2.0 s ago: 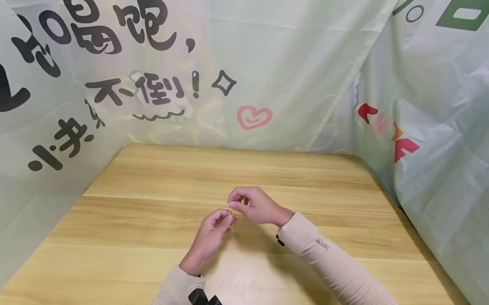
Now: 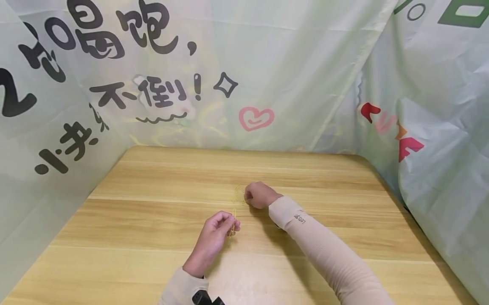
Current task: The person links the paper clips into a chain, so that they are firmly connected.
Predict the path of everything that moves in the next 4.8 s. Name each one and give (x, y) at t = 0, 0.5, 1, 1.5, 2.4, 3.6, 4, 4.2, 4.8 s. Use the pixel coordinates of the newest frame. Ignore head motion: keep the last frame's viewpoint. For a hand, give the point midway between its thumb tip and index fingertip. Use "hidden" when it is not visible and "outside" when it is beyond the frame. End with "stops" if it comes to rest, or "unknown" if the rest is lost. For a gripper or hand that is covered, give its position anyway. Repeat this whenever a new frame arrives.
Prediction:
yellow paper clip: hidden hidden hidden (249, 202) (251, 202) (250, 194) (246, 197) (243, 199) (237, 207)
right hand: (251, 202) (249, 202) (251, 205) (252, 202) (256, 201) (253, 193) (249, 197) (246, 200) (242, 206)

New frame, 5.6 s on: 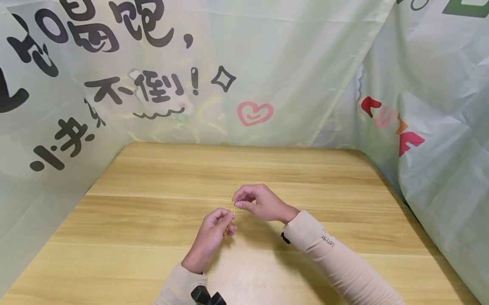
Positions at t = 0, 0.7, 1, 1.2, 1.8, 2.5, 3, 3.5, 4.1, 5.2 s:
right hand: (238, 206) (239, 209) (241, 206) (242, 204) (239, 199) (233, 205) (237, 197) (248, 195) (248, 205) (253, 205)

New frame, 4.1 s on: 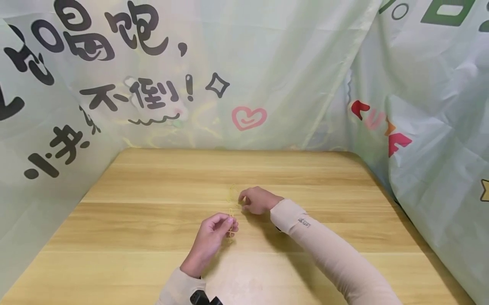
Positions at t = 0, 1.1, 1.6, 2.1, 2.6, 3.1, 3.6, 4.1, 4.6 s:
yellow paper clip: hidden hidden (243, 207) (246, 201) (244, 206) (242, 201) (243, 197) (241, 194) (237, 198)
right hand: (244, 208) (249, 207) (249, 209) (249, 206) (248, 207) (243, 198) (245, 198) (243, 195) (241, 197)

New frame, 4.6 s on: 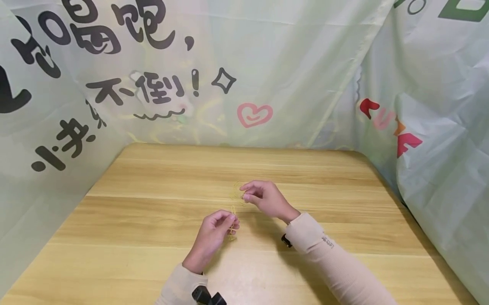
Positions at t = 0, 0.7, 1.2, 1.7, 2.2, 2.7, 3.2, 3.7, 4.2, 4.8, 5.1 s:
yellow paper clip: (242, 196) (236, 205) (235, 209) (236, 210) (237, 209) (239, 205) hidden hidden hidden hidden hidden
right hand: (246, 195) (241, 204) (239, 206) (240, 207) (242, 208) (244, 200) (236, 201) (232, 201) (237, 191) (242, 196) (244, 203)

